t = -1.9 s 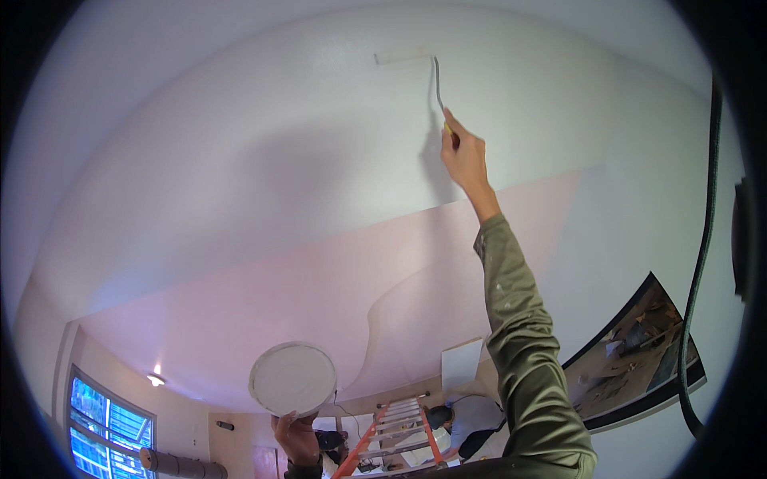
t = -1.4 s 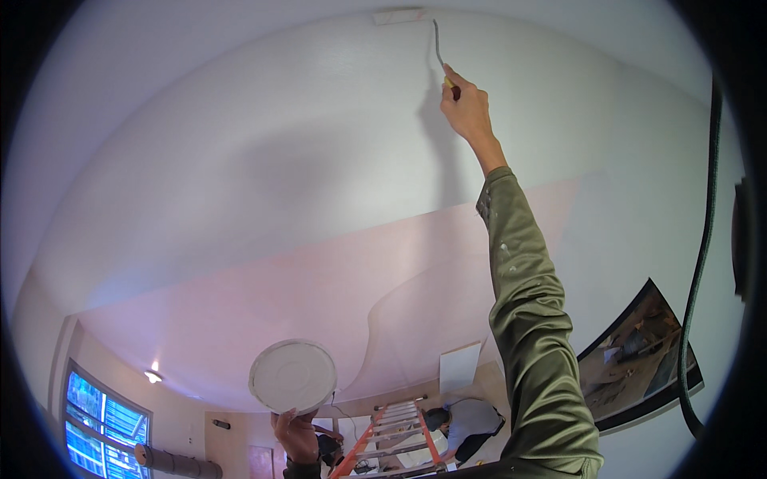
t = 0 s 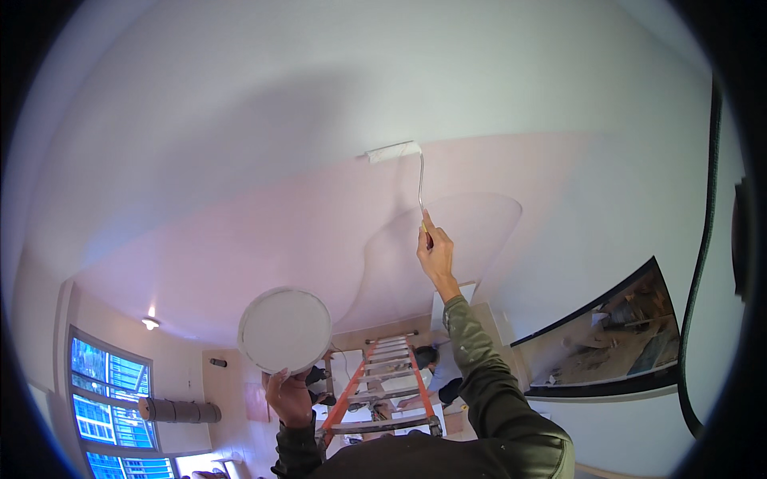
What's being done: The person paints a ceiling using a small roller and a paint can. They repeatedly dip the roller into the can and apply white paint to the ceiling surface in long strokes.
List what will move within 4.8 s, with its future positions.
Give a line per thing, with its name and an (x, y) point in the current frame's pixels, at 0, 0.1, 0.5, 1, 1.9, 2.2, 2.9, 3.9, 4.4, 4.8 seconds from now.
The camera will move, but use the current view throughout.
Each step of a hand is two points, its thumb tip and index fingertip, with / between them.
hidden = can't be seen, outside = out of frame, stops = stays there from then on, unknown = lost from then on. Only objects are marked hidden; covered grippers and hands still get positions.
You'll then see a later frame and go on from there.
small paint roller: (422, 171) (421, 166) (427, 114) outside (457, 47) (520, 70) outside outside outside (522, 50)
round white paint can lid: (284, 332) (281, 332) (277, 335) (278, 331) (273, 326) (286, 318) (295, 315) stops
left hand: (280, 372)/(271, 346) (278, 372)/(269, 347) (278, 374)/(270, 349) (277, 371)/(269, 347) (267, 365)/(262, 340) (276, 359)/(271, 332) (287, 358)/(279, 328) stops
right hand: (424, 231)/(426, 210) (420, 225)/(424, 204) (424, 181)/(429, 158) (425, 49)/(429, 25) (467, 111)/(469, 87) (517, 120)/(522, 103) (532, 17)/(530, 3) (537, 15)/(535, 1) (538, 19)/(535, 6) (527, 101)/(529, 83)

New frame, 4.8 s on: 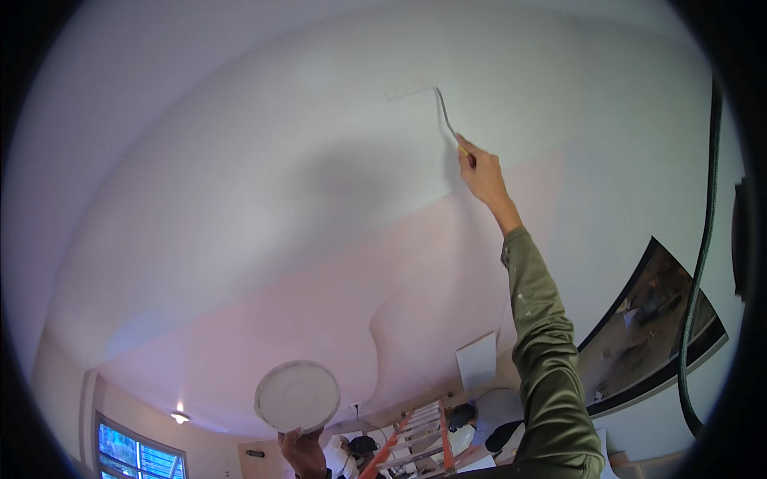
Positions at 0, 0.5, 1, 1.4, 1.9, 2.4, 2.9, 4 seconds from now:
small paint roller: (442, 105) (466, 210) (500, 195) (496, 185) (489, 154) (493, 196) (479, 199) (490, 193)
round white paint can lid: (296, 398) (306, 394) (311, 388) (311, 388) (312, 386) (315, 388) (318, 387) (322, 382)
left hand: (293, 431)/(286, 410) (298, 428)/(292, 405) (302, 422)/(300, 403) (296, 421)/(296, 401) (301, 421)/(299, 401) (302, 422)/(299, 400) (306, 423)/(305, 401) (311, 425)/(305, 399)
right hand: (462, 153)/(460, 134) (483, 251)/(482, 233) (512, 236)/(512, 219) (509, 224)/(508, 208) (501, 201)/(500, 184) (486, 238)/(491, 222) (460, 220)/(465, 212) (473, 205)/(475, 199)

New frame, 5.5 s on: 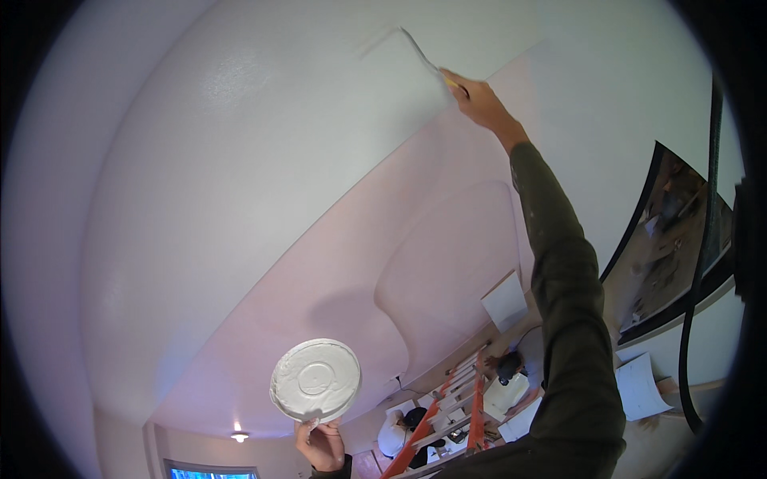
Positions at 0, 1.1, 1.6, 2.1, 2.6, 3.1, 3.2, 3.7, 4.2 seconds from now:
small paint roller: (413, 43) (383, 7) (424, 51) outside outside outside outside outside outside
right hand: (448, 90)/(438, 71) (423, 43)/(412, 28) (462, 91)/(451, 71) (434, 30)/(424, 16) outside outside outside outside outside

